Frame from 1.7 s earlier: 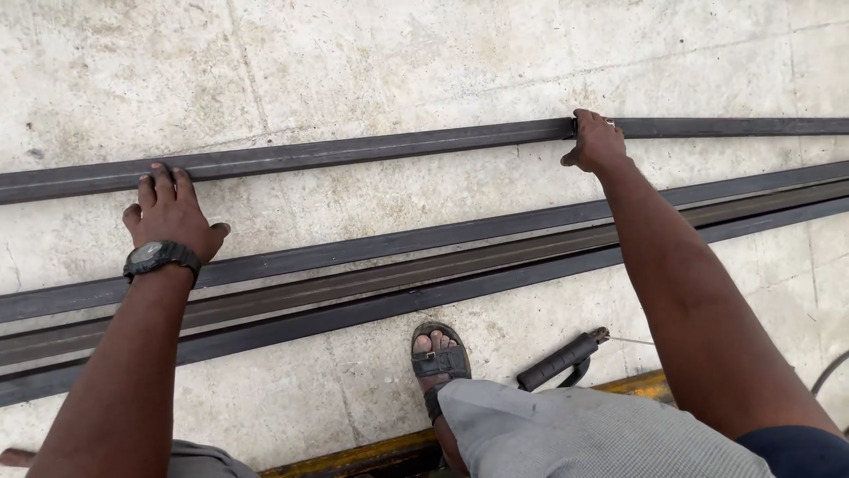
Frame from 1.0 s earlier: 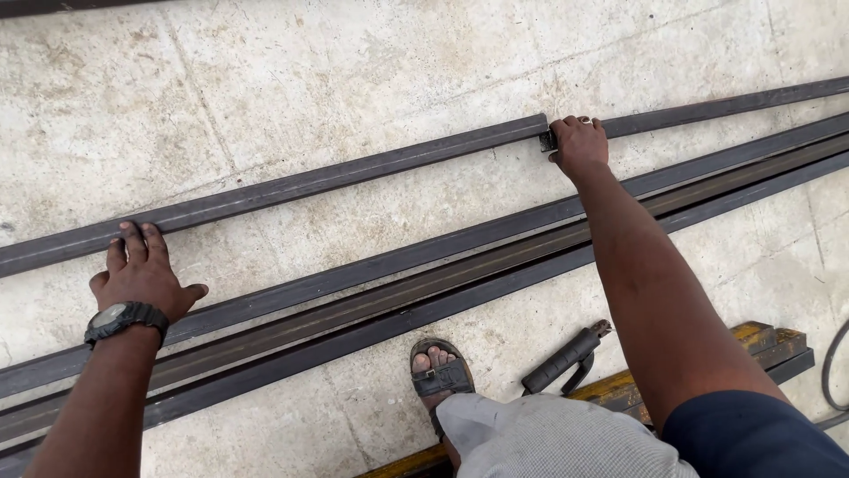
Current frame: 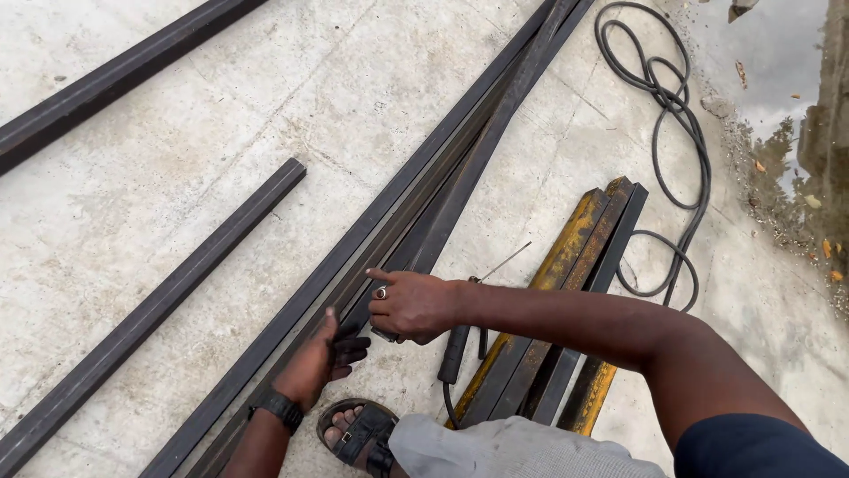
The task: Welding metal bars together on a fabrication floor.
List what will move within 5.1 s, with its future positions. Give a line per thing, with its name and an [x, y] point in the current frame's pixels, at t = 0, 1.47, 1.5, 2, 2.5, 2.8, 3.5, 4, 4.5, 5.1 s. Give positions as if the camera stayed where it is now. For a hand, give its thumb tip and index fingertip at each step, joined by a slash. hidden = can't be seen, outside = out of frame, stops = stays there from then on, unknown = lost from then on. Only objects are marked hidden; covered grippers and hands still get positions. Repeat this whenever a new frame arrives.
dark square steel tube: [475, 159] [443, 233] [445, 232] [444, 243] [434, 243] [431, 237] [424, 207] [424, 203] [412, 191] [400, 221]
right hand: [399, 342]/[381, 319] [428, 226]/[440, 232] [429, 227]/[441, 233] [432, 232]/[442, 242] [421, 228]/[433, 239] [420, 221]/[432, 230] [413, 190]/[430, 191] [403, 215]/[441, 185] [361, 272]/[348, 270] [374, 284]/[353, 266]

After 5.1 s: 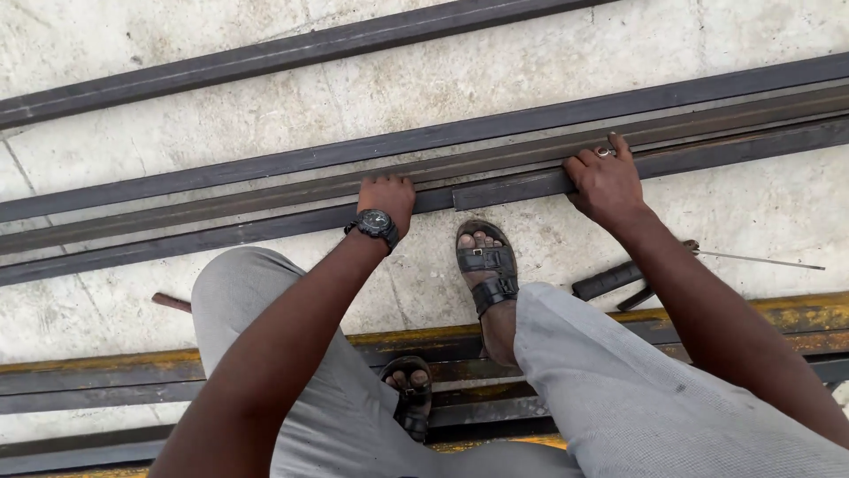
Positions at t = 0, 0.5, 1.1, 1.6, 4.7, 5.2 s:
dark square steel tube: [657, 162] [611, 167] [660, 151] [807, 128] [632, 185] [632, 185]
dark square steel tube with pale seam: [299, 50] [299, 50] [299, 50] [299, 50] [217, 203] [210, 227]
left hand: [399, 207]/[400, 192] [492, 237]/[442, 203] [483, 216]/[489, 174] [457, 212]/[454, 193] [36, 196]/[73, 220] [21, 215]/[53, 231]
right hand: [573, 199]/[571, 169] [575, 193]/[574, 156] [570, 190]/[571, 161] [563, 183]/[556, 167] unknown

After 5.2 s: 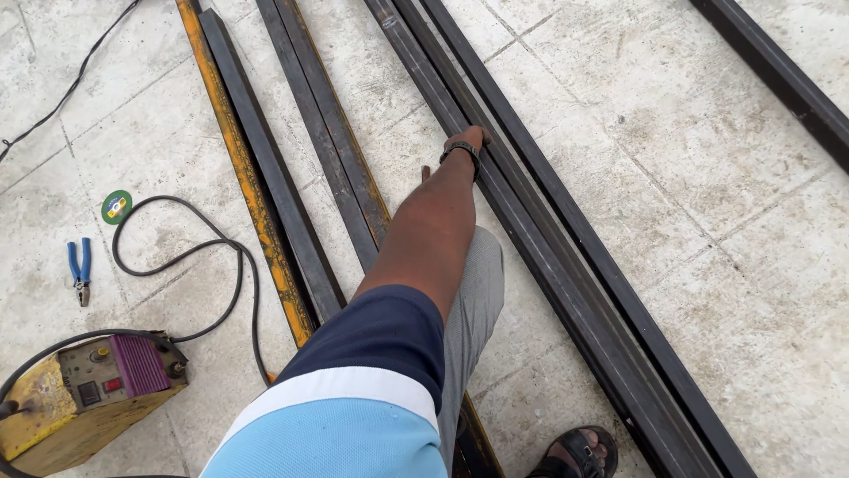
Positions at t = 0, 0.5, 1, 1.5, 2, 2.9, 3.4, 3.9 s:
dark square steel tube with pale seam: [531, 239] [518, 230] [526, 249] [534, 257] [510, 241] [507, 236] [489, 212] [496, 217]
left hand: [497, 115]/[480, 129] [479, 131]/[467, 139] [500, 156]/[484, 164] [494, 156]/[475, 152] [472, 146]/[460, 157] [485, 154]/[466, 160] [468, 149]/[460, 155] [479, 152]/[468, 161]

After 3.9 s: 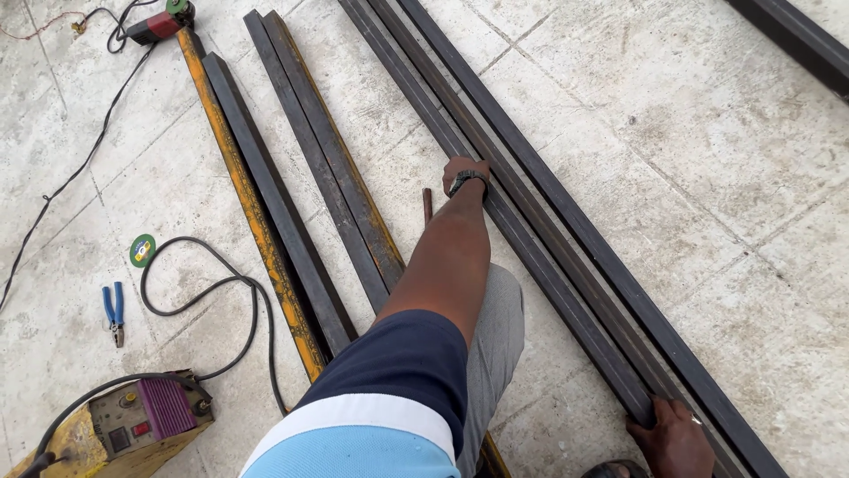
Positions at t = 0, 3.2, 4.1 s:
dark square steel tube with pale seam: [511, 228] [589, 294] [575, 306]
left hand: [485, 165]/[475, 175] [683, 414]/[691, 413] [691, 463]/[706, 451]

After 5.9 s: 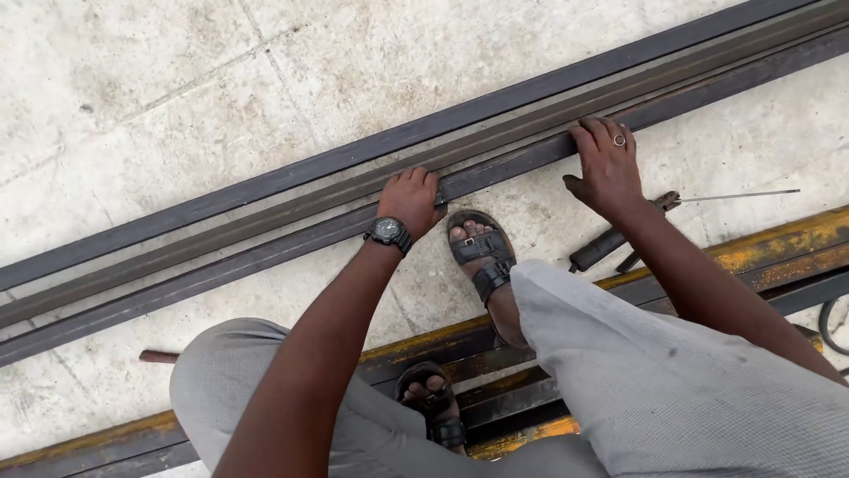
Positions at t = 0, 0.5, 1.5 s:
dark square steel tube: [650, 116] [624, 107] [624, 107]
left hand: [442, 211]/[431, 181] [415, 208]/[406, 182] [379, 201]/[379, 188]
right hand: [568, 184]/[571, 132] [610, 232]/[622, 214] [604, 219]/[648, 209]

